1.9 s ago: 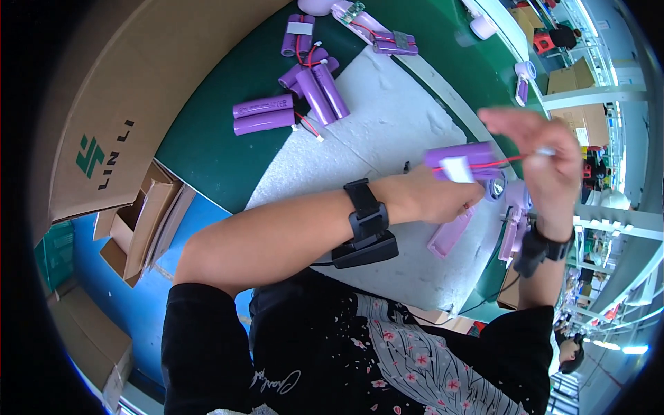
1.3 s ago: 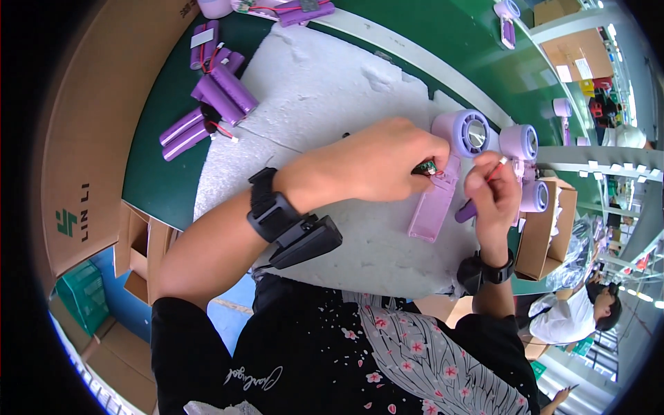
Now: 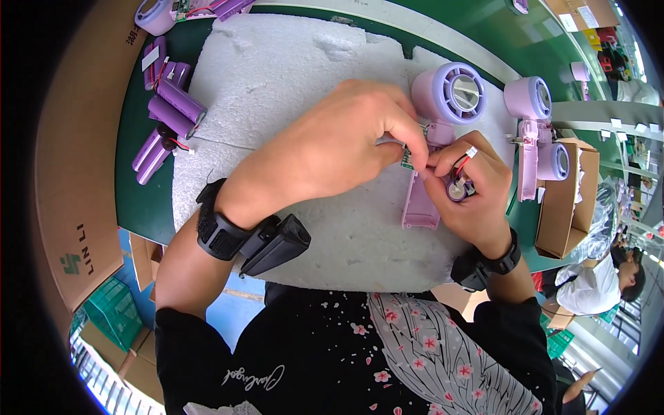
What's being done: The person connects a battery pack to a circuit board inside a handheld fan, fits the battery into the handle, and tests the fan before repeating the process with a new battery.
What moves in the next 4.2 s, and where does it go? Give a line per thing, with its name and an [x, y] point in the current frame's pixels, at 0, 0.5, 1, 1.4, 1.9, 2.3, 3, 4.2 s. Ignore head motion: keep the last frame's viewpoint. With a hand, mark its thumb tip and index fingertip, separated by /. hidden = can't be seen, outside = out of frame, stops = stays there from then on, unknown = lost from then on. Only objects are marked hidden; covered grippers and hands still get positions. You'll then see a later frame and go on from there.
small green circuit board: [411, 156] [411, 150] [393, 146] [392, 150] [392, 152] [397, 152] [418, 151] [433, 156]
left hand: [396, 148]/[422, 141] [399, 167]/[423, 162] [403, 176]/[408, 162] [406, 179]/[405, 166] [388, 181]/[409, 160] [387, 181]/[420, 156] [395, 169]/[423, 143] [394, 162]/[421, 148]
right hand: [427, 169]/[442, 174] [422, 170]/[430, 163] [425, 174]/[431, 159] [416, 183]/[424, 169] [412, 185]/[417, 172] [411, 185]/[419, 177] [416, 188]/[419, 177] [417, 169]/[439, 137]

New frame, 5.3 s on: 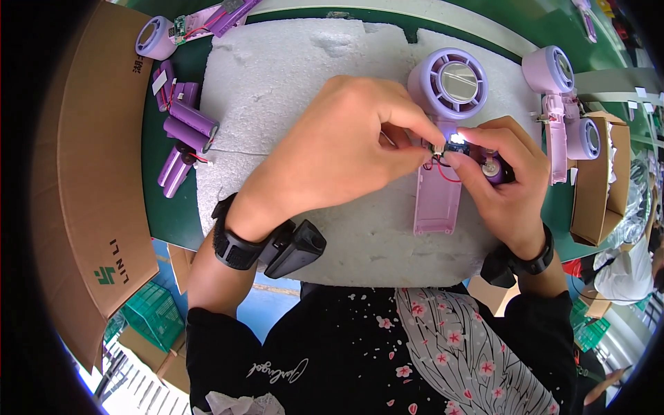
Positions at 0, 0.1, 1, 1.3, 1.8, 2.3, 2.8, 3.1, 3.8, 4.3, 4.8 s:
lilac handheld fan with open handle: [443, 130] [443, 130] [444, 130] [444, 132] [441, 115] [430, 106] [431, 107] [426, 106] [422, 100] [434, 102] [430, 96]
purple battery pack: [494, 167] [494, 170] [485, 176] [486, 175] [489, 171] [476, 147] [465, 147] [460, 146] [455, 142] [480, 146] [478, 187]
small green circuit board: [449, 147] [448, 150] [445, 150] [448, 150] [435, 138] [427, 124] [427, 126] [421, 125] [419, 122] [432, 119] [428, 120]
left hand: [407, 153]/[435, 137] [406, 154]/[436, 133] [413, 162]/[435, 141] [418, 155]/[444, 143] [413, 151]/[447, 134] [411, 138]/[434, 119] [409, 138]/[439, 122] [401, 139]/[431, 122] [399, 135]/[427, 118] [414, 136]/[442, 117] [411, 132]/[442, 111]
right hand: [448, 160]/[460, 133] [451, 162]/[461, 138] [450, 161]/[457, 138] [450, 159]/[460, 138] [465, 191]/[462, 133] [488, 152]/[492, 130] [477, 167]/[480, 159] [475, 167]/[477, 159] [476, 161]/[476, 151] [616, 163]/[618, 150] [469, 193]/[459, 111]

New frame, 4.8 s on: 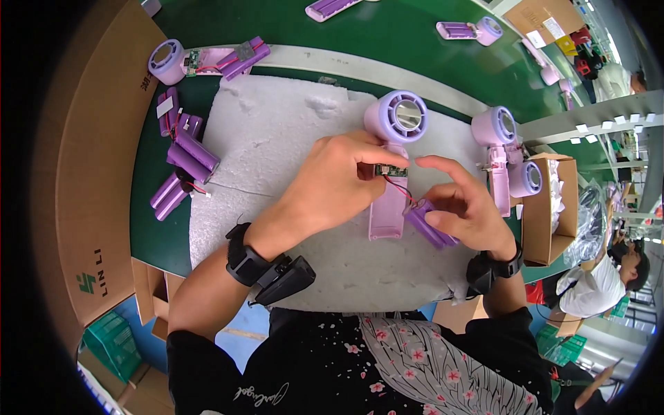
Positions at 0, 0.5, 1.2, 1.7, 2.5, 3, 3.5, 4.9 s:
lilac handheld fan with open handle: [393, 150] [400, 148] [398, 153] [397, 153] [397, 155] [396, 154] [397, 156] [398, 165]
purple battery pack: [432, 223] [436, 229] [393, 226] [398, 220] [398, 211] [398, 209] [394, 210] [339, 257]
small green circuit board: [390, 170] [392, 173] [401, 179] [403, 179] hidden hidden [399, 176] [408, 176]
left hand: [376, 180]/[402, 163] [378, 187]/[401, 165] [381, 181]/[404, 165] [384, 182]/[408, 164] [391, 176]/[408, 164] [387, 178]/[409, 166] [388, 191]/[408, 168] [406, 200]/[422, 169]
right hand: [424, 228]/[416, 162] [449, 276]/[405, 193] [399, 258]/[389, 202] [405, 259]/[405, 207] [410, 251]/[407, 211] [411, 246]/[414, 217] [406, 246]/[416, 216] [417, 220]/[415, 191]

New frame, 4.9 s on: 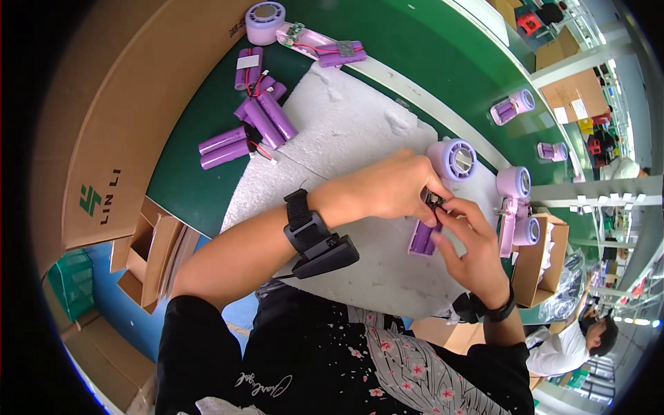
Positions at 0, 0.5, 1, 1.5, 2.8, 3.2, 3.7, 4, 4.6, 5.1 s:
lilac handheld fan with open handle: [442, 187] [542, 160] stops
purple battery pack: [424, 237] [539, 160] stops
lilac handheld fan with open handle: [509, 206] hidden hidden hidden [454, 204] [440, 206] [434, 208] [435, 206] stops
purple battery pack: [270, 119] [270, 119] [270, 119] [266, 114] [476, 227] [473, 228] [473, 231] [461, 241] [452, 239] [458, 240]
small green circuit board: hidden hidden hidden hidden [443, 215] [435, 210] [412, 204] [407, 209] [411, 214] [413, 213]
left hand: [428, 220]/[448, 198] [430, 164]/[439, 148] [438, 184]/[438, 187] [439, 192]/[438, 194] [419, 206]/[425, 194] [426, 222]/[425, 196] [421, 226]/[424, 201] [410, 231]/[420, 210] [402, 224]/[414, 213] [399, 221]/[420, 214]
right hand: [433, 240]/[440, 214] [474, 141]/[489, 111] [360, 66]/[356, 38] [283, 137]/[279, 91] [448, 224]/[466, 219] [439, 226]/[453, 217] [433, 225]/[456, 218] [425, 230]/[448, 227] [421, 231]/[439, 222] [424, 226]/[441, 223]

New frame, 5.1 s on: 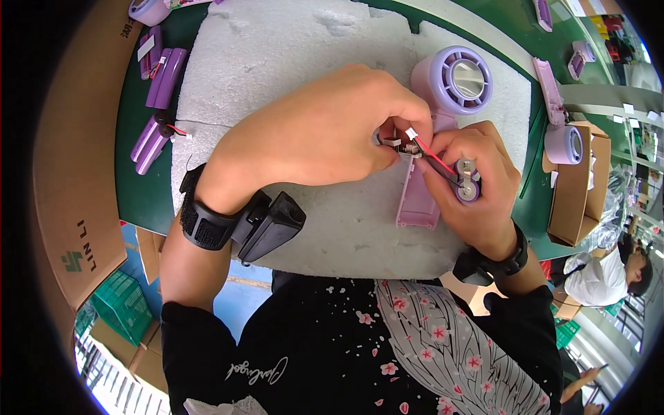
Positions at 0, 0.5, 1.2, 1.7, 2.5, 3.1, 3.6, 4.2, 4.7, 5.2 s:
purple battery pack: [467, 181] [461, 183] [490, 188] [481, 178] [484, 167] [489, 172] [489, 185] [482, 159] [478, 154] [487, 146]
small green circuit board: [400, 144] [399, 141] [407, 137] [406, 134] [415, 127] [420, 129] [437, 126] [451, 131] [451, 135] [449, 122]
left hand: [384, 159]/[411, 144] [385, 143]/[415, 140] [387, 157]/[415, 147] [408, 158]/[414, 148] [395, 156]/[434, 130] [405, 156]/[428, 121] [407, 143]/[452, 118] [411, 134]/[449, 117] [406, 133]/[437, 123] [420, 140]/[448, 108]
right hand: [423, 158]/[443, 154] [424, 168]/[439, 161] [437, 181]/[453, 157] [438, 168]/[446, 160] [436, 160]/[442, 146] [441, 156]/[450, 144] [435, 166]/[444, 152] [438, 147]/[465, 119] [439, 142]/[457, 112] [451, 131]/[463, 108]

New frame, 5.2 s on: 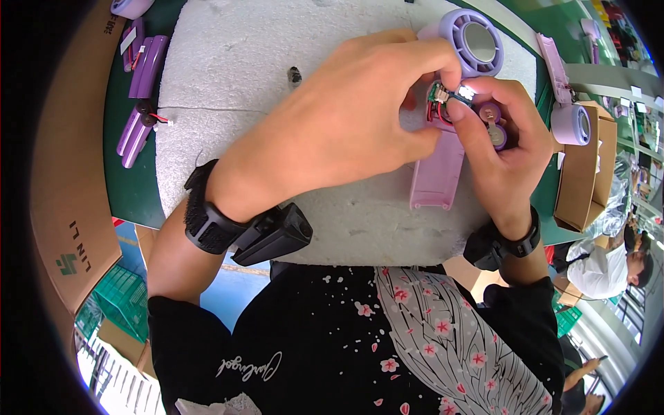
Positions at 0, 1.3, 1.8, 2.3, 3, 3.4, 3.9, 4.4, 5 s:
lilac handheld fan with open handle: [448, 102] [445, 101] [445, 101] [447, 100] [424, 79] [424, 77] [424, 74] [426, 82] [435, 85]
purple battery pack: [493, 124] [495, 153] [494, 151] [496, 131] [473, 114] [470, 112] [469, 111] [464, 117] [477, 121]
small green circuit board: [450, 98] [449, 114] [455, 111] [452, 113] [427, 89] [430, 87] [429, 86] [424, 95] [434, 95]
left hand: [419, 118]/[449, 82] [426, 131]/[451, 92] [433, 120]/[452, 94] [428, 111]/[446, 103] [399, 100]/[435, 85] [400, 96]/[435, 81] [399, 99]/[433, 83] [396, 107]/[435, 92] [411, 108]/[445, 91]
right hand: [453, 108]/[466, 83] [459, 128]/[468, 108] [456, 128]/[467, 107] [454, 123]/[471, 107] [484, 120]/[485, 92] [492, 128]/[497, 117] [494, 127]/[496, 115] [484, 135]/[488, 126] [614, 148]/[617, 140]

